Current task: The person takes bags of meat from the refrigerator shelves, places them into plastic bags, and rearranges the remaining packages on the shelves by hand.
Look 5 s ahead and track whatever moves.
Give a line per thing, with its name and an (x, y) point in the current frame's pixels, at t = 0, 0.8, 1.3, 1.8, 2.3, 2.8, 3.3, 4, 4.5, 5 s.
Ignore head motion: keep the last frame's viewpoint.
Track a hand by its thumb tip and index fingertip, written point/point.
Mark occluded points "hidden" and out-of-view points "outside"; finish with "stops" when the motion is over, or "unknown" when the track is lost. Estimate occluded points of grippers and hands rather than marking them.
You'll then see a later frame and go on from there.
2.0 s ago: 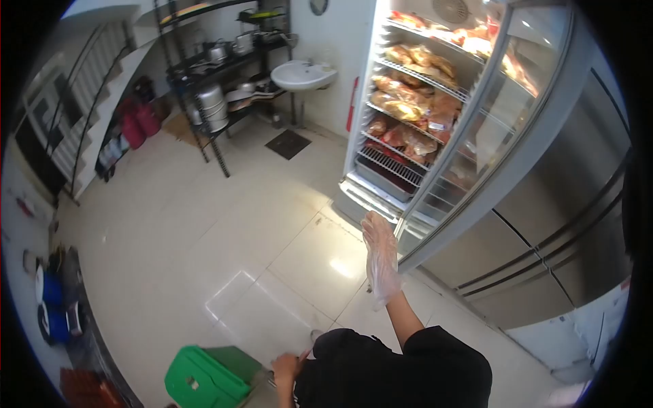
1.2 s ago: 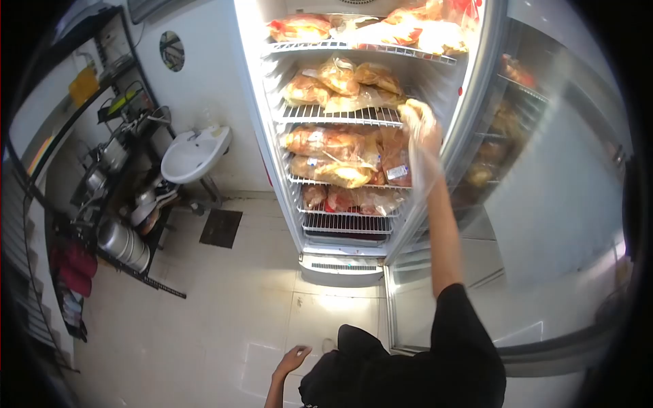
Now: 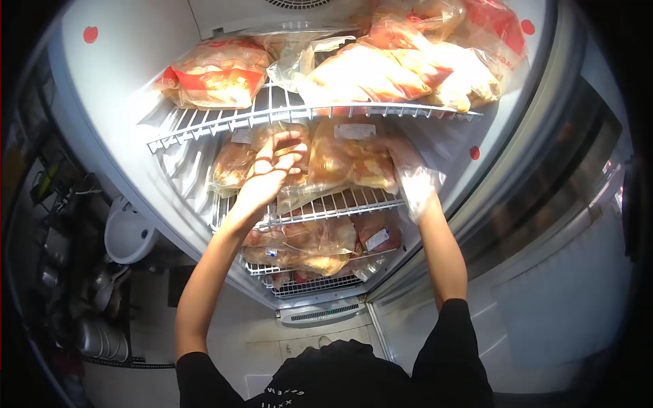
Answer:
clear bag of marinated chicken: (349, 158) (354, 258) (370, 286) (388, 323) (403, 335) (445, 335) (433, 332) (424, 319) (420, 262) (389, 159)
left hand: (296, 150)/(298, 136) (340, 218)/(340, 216) (370, 267)/(370, 262) (391, 304)/(387, 296) (383, 308)/(392, 297) (428, 316)/(425, 315) (437, 316)/(435, 312) (478, 271)/(472, 265) (411, 154)/(404, 169) (307, 217)/(316, 217)
right hand: (378, 137)/(369, 136) (367, 311)/(379, 268) (421, 290)/(415, 282) (458, 311)/(448, 311) (457, 314)/(451, 309) (506, 315)/(492, 320) (422, 345)/(453, 307) (419, 338)/(433, 306) (451, 254)/(432, 239) (421, 149)/(418, 146)

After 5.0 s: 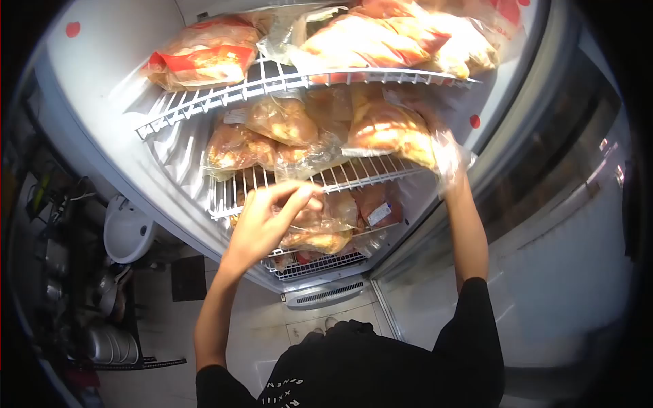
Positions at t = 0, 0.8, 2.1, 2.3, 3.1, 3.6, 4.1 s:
clear bag of marinated chicken: (390, 128) (259, 110) (247, 108) stops
clear bag of marinated chicken: (329, 104) hidden (335, 117) (341, 114) (371, 181) (419, 274) (460, 299)
left hand: (309, 190)/(318, 190) (246, 250)/(261, 247) (272, 314)/(284, 308) (278, 317)/(292, 312) (290, 358)/(289, 357) (386, 215)/(394, 207) (485, 255)/(484, 250)
right hand: (420, 118)/(416, 115) (306, 79)/(311, 72) (339, 108)/(335, 103) (345, 107)/(341, 104) (417, 158)/(408, 146) (398, 296)/(444, 274) (432, 316)/(460, 290)

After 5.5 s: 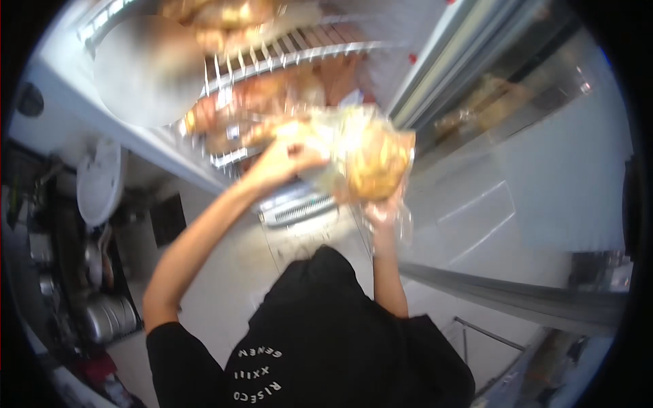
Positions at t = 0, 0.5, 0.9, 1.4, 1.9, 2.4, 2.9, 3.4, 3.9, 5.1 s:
clear bag of marinated chicken: (365, 155) (368, 177) (345, 209) (343, 212) (329, 237) (356, 233) (391, 234) (420, 264) (394, 253) (354, 0)
left hand: (323, 157)/(325, 139) (369, 169)/(365, 164) (361, 178)/(360, 175) (347, 202)/(327, 197) (321, 205)/(313, 204) (318, 250)/(286, 182) (356, 221)/(353, 215) (417, 216)/(408, 200) (430, 213)/(424, 204) (242, 227)/(242, 221)
right hand: (408, 172)/(380, 148) (387, 186)/(360, 182) (374, 222)/(363, 228) (359, 200)/(359, 192) (356, 207)/(360, 200) (402, 196)/(399, 192) (436, 200)/(431, 195) (453, 257)/(505, 251) (424, 272)/(419, 213) outside

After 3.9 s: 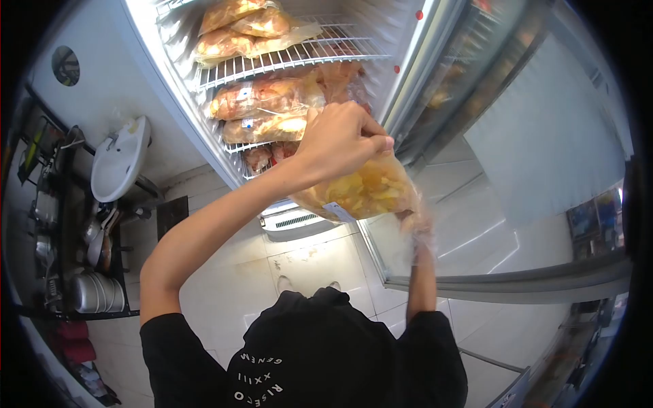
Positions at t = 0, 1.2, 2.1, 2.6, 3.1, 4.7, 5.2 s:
clear bag of marinated chicken: (227, 13) (227, 13) (227, 13) (230, 10) (223, 13) outside (333, 11)
clear bag of marinated chicken: (362, 189) (340, 17) (323, 24) (331, 23) (340, 23) hidden hidden
left hand: (384, 143)/(382, 142) (242, 192)/(244, 191) (231, 263)/(237, 264) (244, 206)/(252, 203) (241, 195)/(249, 190) (219, 38)/(231, 35) (300, 4)/(315, 10)
right hand: (395, 221)/(390, 171) (360, 17)/(353, 15) (339, 34)/(339, 34) outside outside outside (362, 16)/(360, 11)

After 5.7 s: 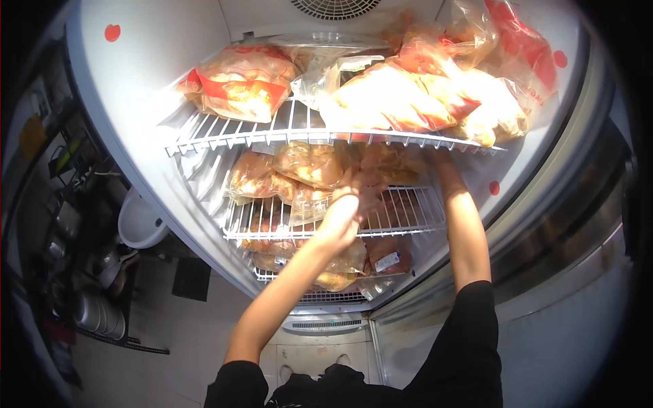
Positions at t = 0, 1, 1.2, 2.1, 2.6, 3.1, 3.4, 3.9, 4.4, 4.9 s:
clear bag of marinated chicken: (311, 203) (311, 203) (311, 203) (303, 205) (294, 258) (268, 286) (277, 282) (277, 282) (278, 288) (280, 290)
clear bag of marinated chicken: (311, 164) (311, 164) (311, 164) (296, 158) (302, 187) (321, 210) (321, 201) (310, 200) (314, 205) (319, 199)
left hand: (363, 176)/(368, 166) (278, 372)/(285, 363) (273, 381)/(280, 373) (262, 385)/(269, 375) (245, 360)/(247, 345) (239, 311)/(224, 295) (253, 308)/(239, 301) (250, 307)/(242, 301) (243, 311)/(236, 305) (233, 314)/(237, 316)
right hand: (413, 157)/(416, 149) (348, 127)/(342, 125) (334, 130)/(330, 127) (304, 142)/(301, 143) (311, 246)/(311, 217) (294, 272)/(293, 244) (300, 272)/(303, 240) (294, 263)/(293, 233) (298, 262)/(297, 238) (305, 269)/(306, 242)

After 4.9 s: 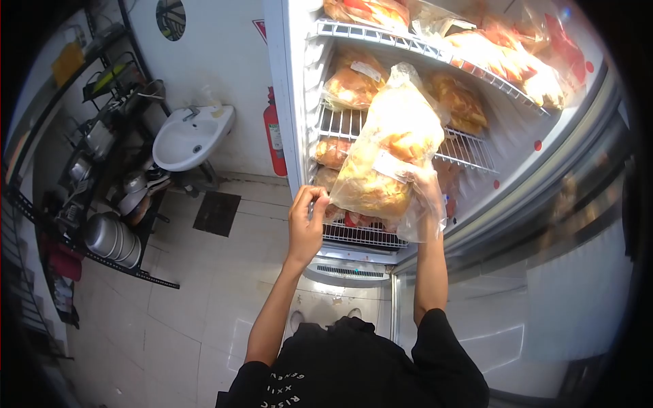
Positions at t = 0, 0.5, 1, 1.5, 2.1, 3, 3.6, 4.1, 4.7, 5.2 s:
clear bag of marinated chicken: (374, 182) (370, 204) (369, 225) (382, 222) (345, 233) (397, 237) (387, 245) (422, 202) (441, 222) (458, 218)
clear bag of marinated chicken: (408, 117) (413, 105) (413, 105) (413, 105) (413, 105) (413, 105) (413, 105) (413, 105) (413, 105) (423, 96)
left hand: (327, 196)/(328, 201) (353, 143)/(348, 146) (362, 176)/(360, 178) (377, 202)/(375, 200) (326, 202)/(331, 205) (366, 233)/(363, 240) (403, 214)/(391, 219) (486, 149)/(470, 151) (473, 143)/(448, 135) (402, 105)/(406, 100)
right hand: (400, 166)/(398, 147) (375, 243)/(378, 206) (365, 285)/(364, 242) (424, 238)/(429, 221) (358, 249)/(358, 237) (437, 226)/(433, 221) (414, 277)/(410, 221) (427, 250)/(436, 219) (481, 235)/(460, 217) (498, 225)/(479, 209)

